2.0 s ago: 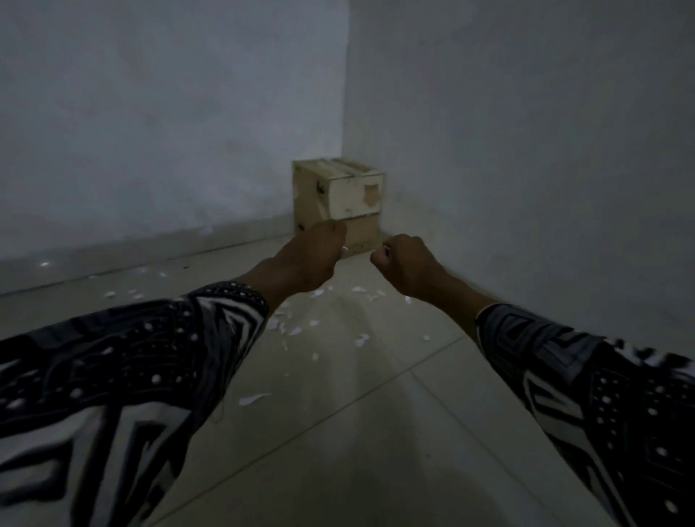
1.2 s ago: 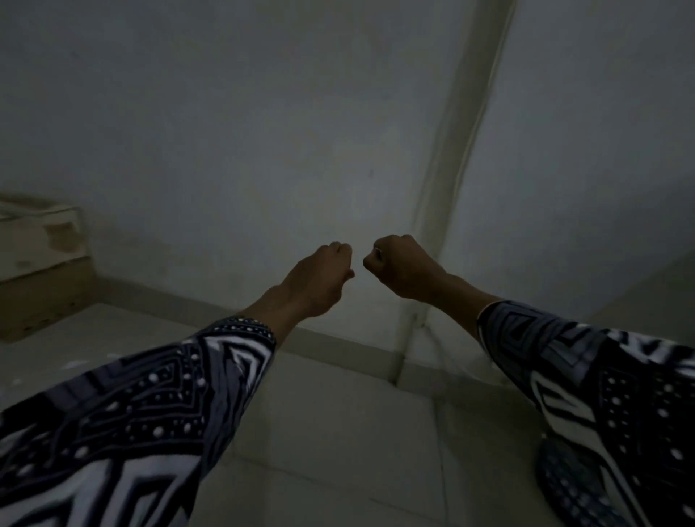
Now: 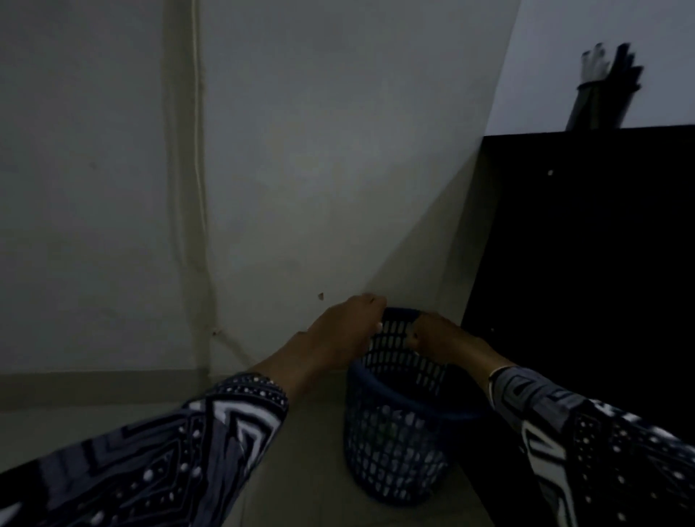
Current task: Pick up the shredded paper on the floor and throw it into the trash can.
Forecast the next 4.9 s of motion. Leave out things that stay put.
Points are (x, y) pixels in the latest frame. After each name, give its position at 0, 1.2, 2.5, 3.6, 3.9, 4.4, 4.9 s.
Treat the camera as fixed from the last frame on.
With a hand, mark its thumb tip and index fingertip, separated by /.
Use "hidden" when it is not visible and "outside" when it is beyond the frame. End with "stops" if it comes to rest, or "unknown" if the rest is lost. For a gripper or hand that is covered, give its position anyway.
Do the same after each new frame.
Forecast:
left hand: (375, 321)/(374, 325) (391, 351)/(393, 360) (385, 343)/(378, 341) (257, 300)/(262, 260) (131, 324)/(135, 259) outside outside
right hand: (410, 338)/(426, 347) (412, 356)/(414, 352) (395, 361)/(399, 350) (269, 315)/(257, 290) (155, 342)/(123, 302) outside outside

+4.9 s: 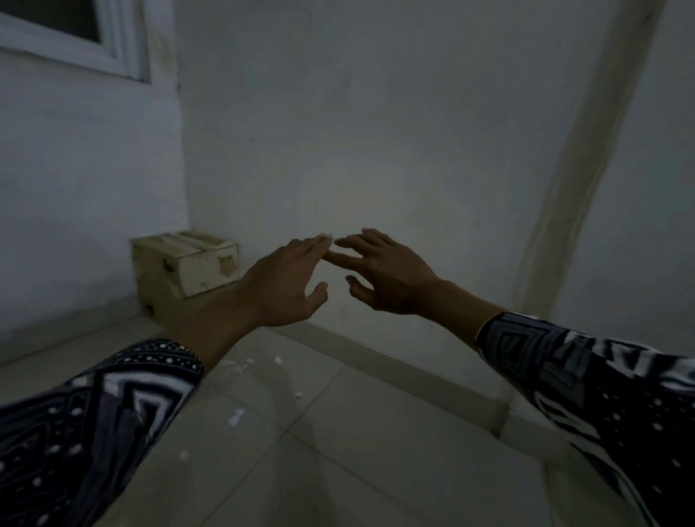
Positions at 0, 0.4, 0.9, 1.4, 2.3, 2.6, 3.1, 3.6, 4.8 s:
left hand: (328, 282)/(326, 231) (227, 285)/(230, 237) (142, 312)/(140, 267) (165, 355)/(155, 322) (242, 398)/(237, 378) (228, 426)/(237, 394) (229, 417)/(232, 417) (229, 424)/(228, 424) (224, 380)/(219, 360)
right hand: (347, 278)/(327, 247) (262, 271)/(244, 245) (162, 309)/(144, 284) (240, 368)/(238, 355) (280, 410)/(292, 392) (277, 409)/(285, 396) (248, 414)/(248, 411) (254, 411)/(253, 407) (263, 357)/(271, 354)

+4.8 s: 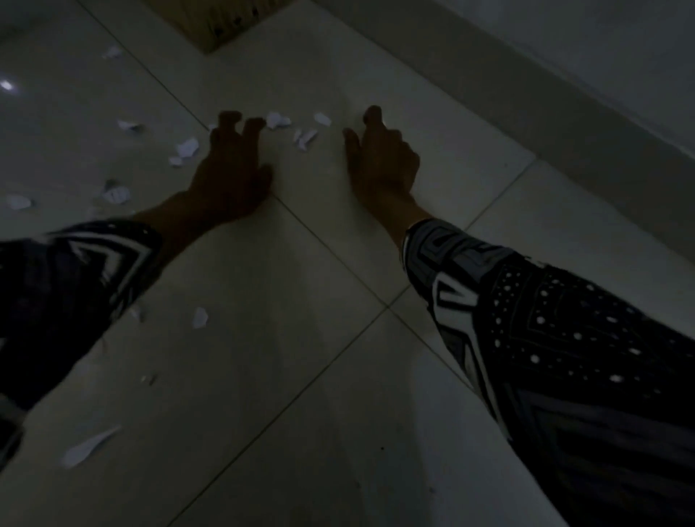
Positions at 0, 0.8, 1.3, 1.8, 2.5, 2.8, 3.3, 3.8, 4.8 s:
small bunch of white paper scraps: (298, 127) (323, 115) (327, 188) (344, 245) (336, 257) (334, 254) (308, 228) (340, 205) hidden
left hand: (272, 169)/(257, 121) (318, 150)/(335, 118) (336, 212)/(342, 197) (326, 250)/(335, 242) (321, 251)/(328, 254) (321, 255)/(326, 254) (309, 228)/(304, 238) (347, 210)/(347, 221) (328, 277)/(319, 238)
right hand: (353, 125)/(371, 116) (387, 126)/(390, 145) (393, 185)/(385, 214) (379, 219)/(376, 247) (376, 226)/(377, 254) (381, 221)/(377, 249) (400, 192)/(378, 231) (356, 214)/(358, 247) (417, 191)/(390, 223)

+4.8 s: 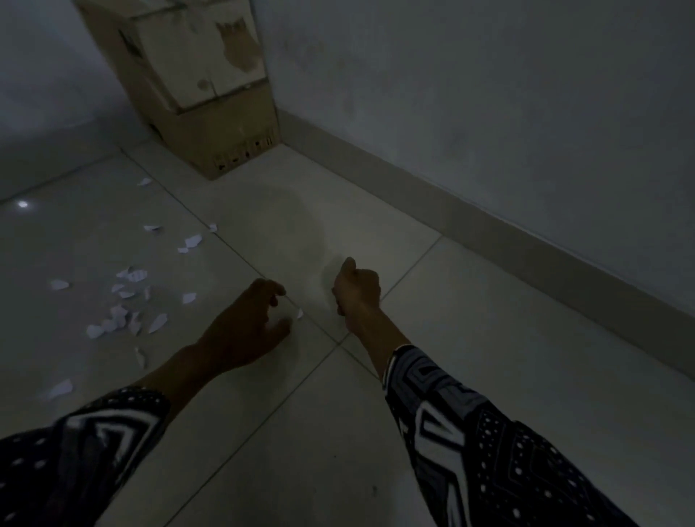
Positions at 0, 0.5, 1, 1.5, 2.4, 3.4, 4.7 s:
large bunch of white paper scraps: (124, 305) (124, 305) (124, 305) (124, 305) (124, 305) (147, 290) hidden
left hand: (291, 320)/(284, 292) (301, 310)/(296, 310) (291, 294)/(290, 303) (281, 283)/(284, 292) (177, 349)/(109, 313) (169, 286)/(152, 263) (166, 324)/(158, 342)
right hand: (352, 258)/(336, 281) (354, 259)/(342, 279) (341, 261)/(336, 282) (298, 283)/(291, 308) (196, 274)/(194, 304) (207, 278)/(197, 308) (239, 292)/(244, 334)

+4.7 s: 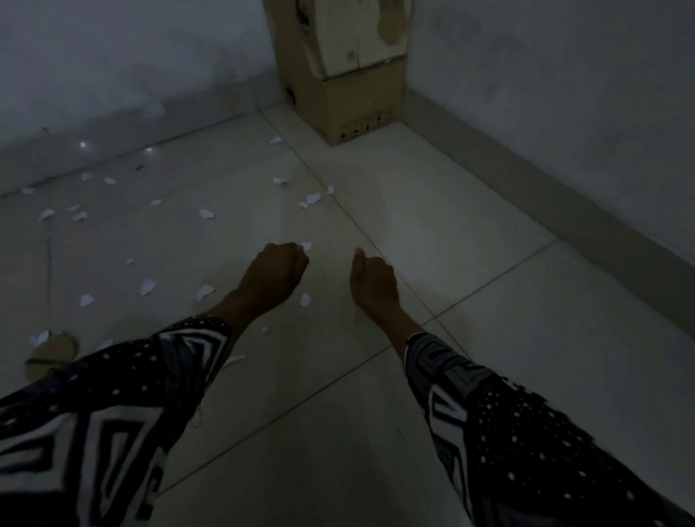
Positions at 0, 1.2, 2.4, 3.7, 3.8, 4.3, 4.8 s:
left hand: (298, 259)/(291, 273) outside unknown
right hand: (360, 247)/(357, 285) outside unknown

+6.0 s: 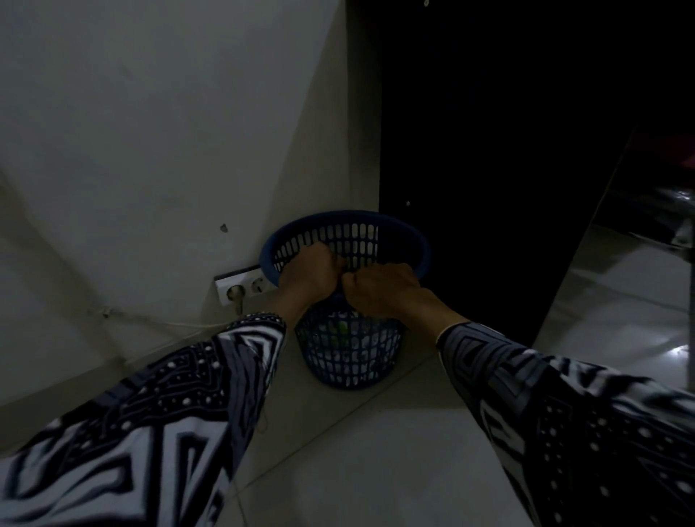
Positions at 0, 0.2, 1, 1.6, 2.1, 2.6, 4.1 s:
left hand: (332, 265)/(324, 282) (332, 264)/(329, 281) (272, 278)/(262, 284) outside unknown
right hand: (346, 276)/(364, 298) (350, 277)/(368, 300) (290, 264)/(311, 268) outside unknown

